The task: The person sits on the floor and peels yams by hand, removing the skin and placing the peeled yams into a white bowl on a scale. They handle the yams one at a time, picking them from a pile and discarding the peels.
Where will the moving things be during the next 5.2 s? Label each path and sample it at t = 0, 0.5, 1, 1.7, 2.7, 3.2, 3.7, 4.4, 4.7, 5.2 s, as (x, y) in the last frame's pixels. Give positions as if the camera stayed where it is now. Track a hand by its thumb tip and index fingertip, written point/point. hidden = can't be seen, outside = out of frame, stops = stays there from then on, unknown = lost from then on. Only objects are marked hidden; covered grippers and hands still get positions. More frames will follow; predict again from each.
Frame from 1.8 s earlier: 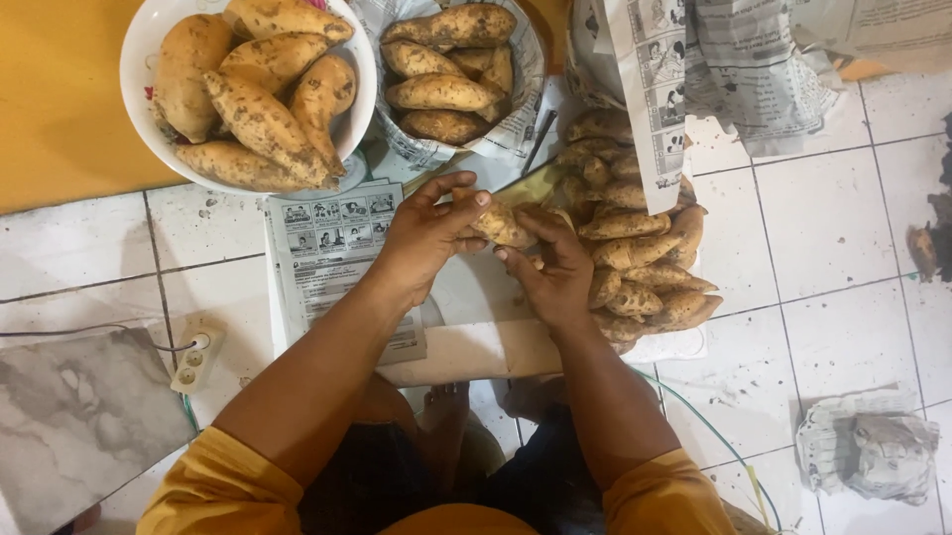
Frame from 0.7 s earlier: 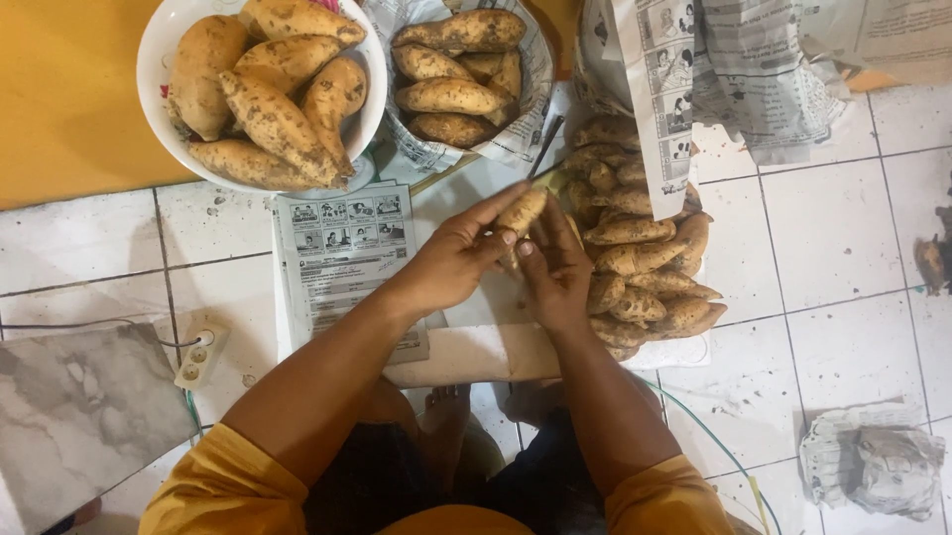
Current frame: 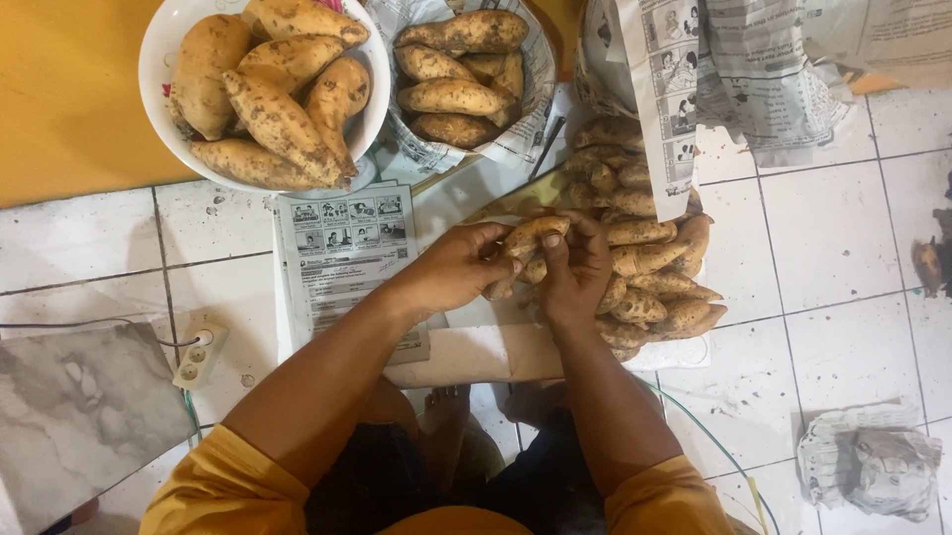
speckled tapered yam: (533, 233) (542, 235) (530, 225) (507, 223) (541, 206) (406, 132) (293, 1) outside outside (290, 5)
left hand: (511, 267)/(521, 237) (520, 275)/(525, 259) (517, 231)/(515, 207) (499, 207)/(494, 190) (495, 208)/(500, 217) (523, 259)/(504, 259) (515, 265)/(507, 247) (517, 272)/(510, 245) (520, 271)/(511, 242) (521, 276)/(506, 255)
right hand: (549, 231)/(560, 209) (536, 236)/(543, 206) (508, 247)/(539, 208) (513, 259)/(533, 218) (534, 232)/(552, 209) (414, 165)/(429, 131) (319, 12)/outside (343, 39)/outside (349, 27)/outside (335, 7)/outside

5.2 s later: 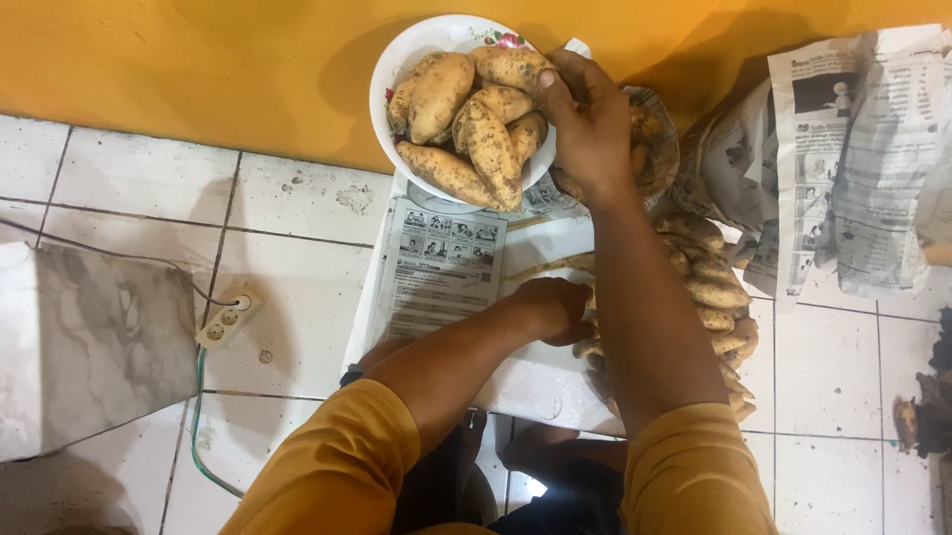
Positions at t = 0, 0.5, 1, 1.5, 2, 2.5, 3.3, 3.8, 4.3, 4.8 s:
speckled tapered yam: (513, 67) (534, 93) stops
plump pale yam: hidden hidden (634, 313) (625, 304) (631, 307) (610, 306) (595, 301) (603, 301) (591, 306) (590, 306)
left hand: (588, 332)/(571, 310) (573, 318)/(567, 300) (569, 312)/(562, 294) (578, 323)/(564, 298) (613, 308)/(601, 303) (632, 314)/(608, 307) (621, 305)/(599, 297) (617, 305)/(590, 292) (598, 274)/(578, 289) (597, 272)/(579, 286)
right hand: (546, 79)/(550, 57) (630, 172)/(621, 155) (633, 301)/(655, 294) (629, 309)/(633, 289) (631, 307)/(633, 280) (650, 309)/(623, 275) (630, 316)/(608, 288) (604, 318)/(591, 303) (573, 319)/(602, 296) (564, 323)/(607, 295)

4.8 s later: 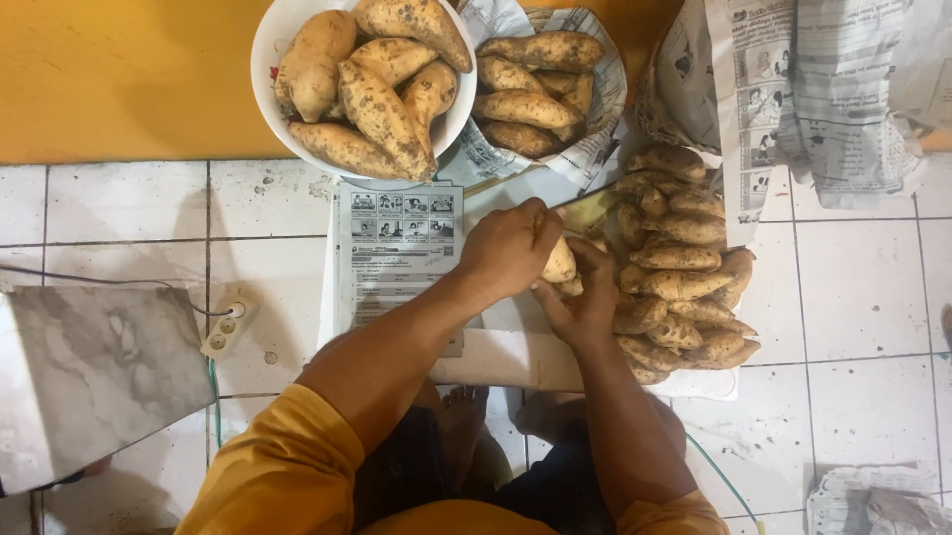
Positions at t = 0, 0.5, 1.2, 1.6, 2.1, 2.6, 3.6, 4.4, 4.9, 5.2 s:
plump pale yam: (556, 256) (559, 246) (565, 247) (564, 243) stops
left hand: (554, 217)/(543, 237) (571, 236)/(559, 235) (573, 233)/(565, 236) (566, 230)/(567, 222) (570, 235)/(564, 215) (572, 238)/(562, 210) (565, 233)/(555, 224) (552, 215)/(557, 235) (573, 248)/(561, 229) (570, 245)/(559, 228)
right hand: (532, 278)/(575, 241) (584, 272)/(554, 265) (563, 269)/(568, 241) (562, 267)/(576, 240) (551, 267)/(581, 237) (556, 260)/(578, 240) (544, 264)/(580, 231) (572, 272)/(565, 249) stops

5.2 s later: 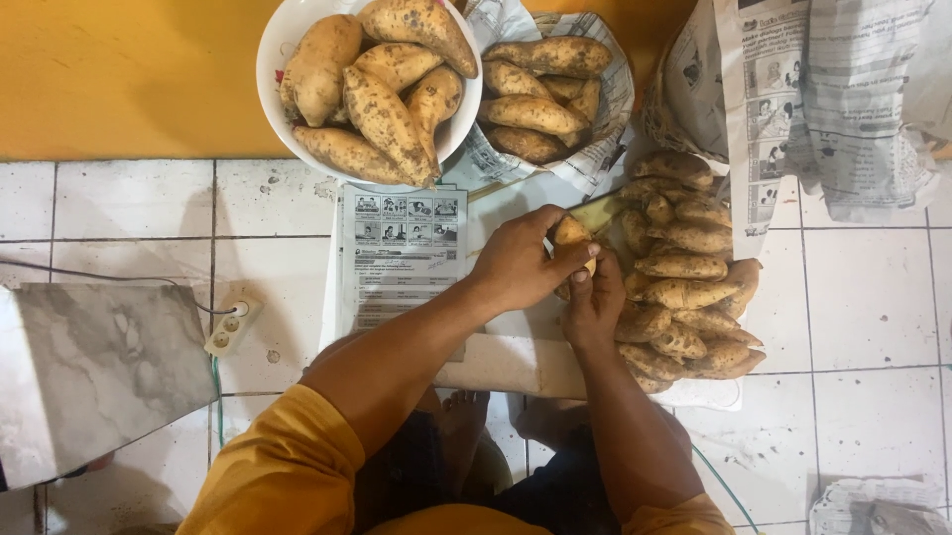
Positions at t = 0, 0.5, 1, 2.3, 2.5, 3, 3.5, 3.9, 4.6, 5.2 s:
plump pale yam: (574, 241) (572, 240) (573, 240) (558, 258) (561, 260) (568, 249) stops
left hand: (580, 249)/(568, 232) (577, 249)/(567, 233) (579, 250)/(567, 233) (556, 224)/(550, 234) (573, 240)/(545, 245) (569, 228)/(549, 238) (568, 233)/(554, 238) (567, 244)/(551, 232) (566, 252)/(558, 228) (572, 258)/(559, 233)
right hand: (585, 272)/(572, 251) (584, 268)/(571, 252) (583, 270)/(571, 253) (535, 278)/(568, 238) (538, 280)/(572, 243) (559, 267)/(587, 230) (577, 260)/(591, 235) (592, 251)/(589, 232) (594, 248)/(583, 231) (597, 245)/(583, 228)

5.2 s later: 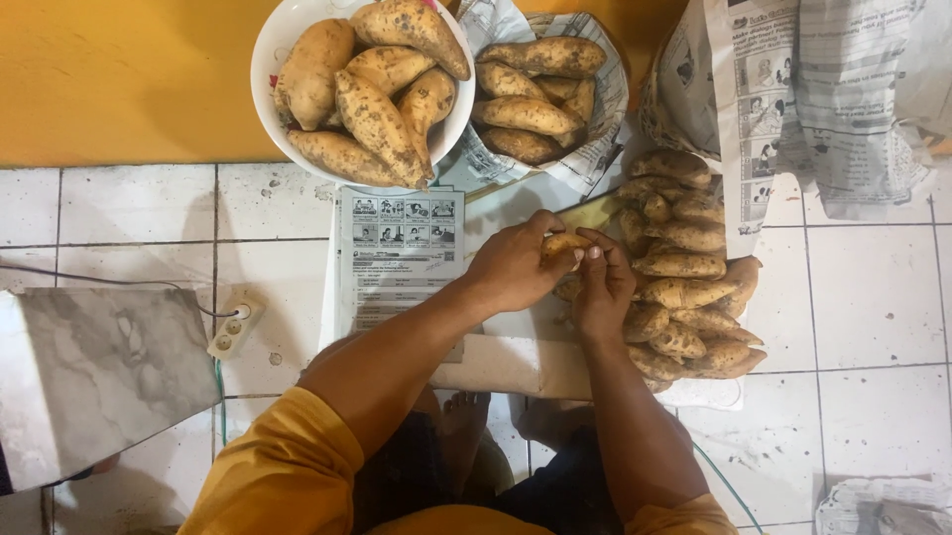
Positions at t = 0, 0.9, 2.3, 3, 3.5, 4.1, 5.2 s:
plump pale yam: (567, 245) (577, 249) (262, 28) (291, 68) (304, 88) stops
left hand: (570, 257)/(557, 232) (579, 243)/(561, 230) (286, 47)/(232, 19) (270, 48)/(243, 54) (571, 283)/(578, 261) (573, 264)/(568, 256) (580, 279)/(573, 240)
right hand: (595, 244)/(581, 227) (632, 232)/(622, 226) (563, 248)/(560, 235) (556, 255)/(554, 241) (536, 271)/(534, 265) (666, 264)/(662, 256) (635, 251)/(632, 220)

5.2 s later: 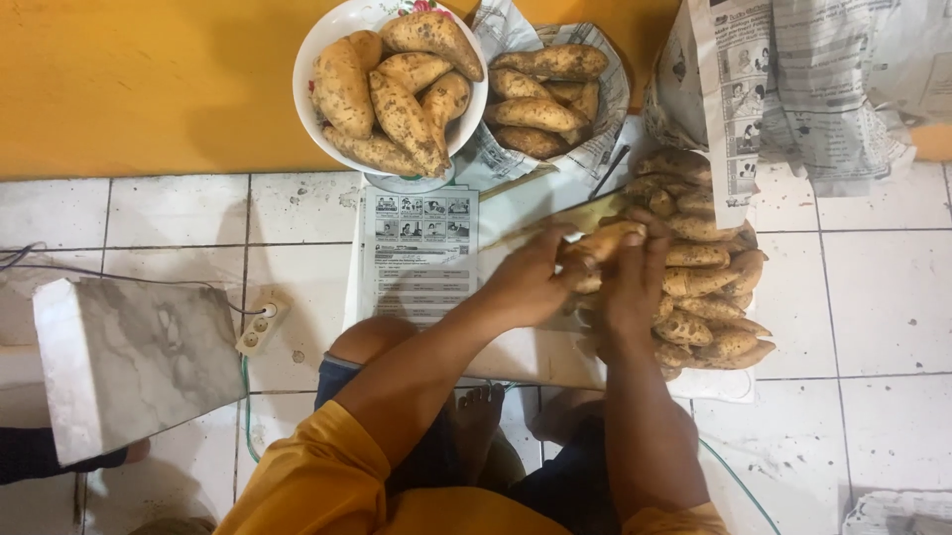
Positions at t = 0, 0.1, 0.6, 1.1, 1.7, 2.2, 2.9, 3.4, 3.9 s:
small dirt-spotted yam: (602, 244) (610, 253) (575, 250) (568, 241) (554, 231) (547, 252) (540, 257) (540, 266) (542, 269)
left hand: (582, 267)/(576, 234) (589, 272)/(584, 251) (586, 252)/(571, 242) (579, 246)/(566, 232) (542, 202)/(547, 195) (569, 222)/(560, 216) (546, 206)/(544, 228) (554, 209)/(546, 245) (554, 208)/(550, 249)
right hand: (632, 238)/(628, 210) (649, 224)/(644, 209) (598, 260)/(589, 244) (594, 255)/(590, 226) (565, 264)/(588, 229) (579, 261)/(563, 249) (570, 284)/(546, 268) (587, 287)/(542, 273) (581, 274)/(547, 258)

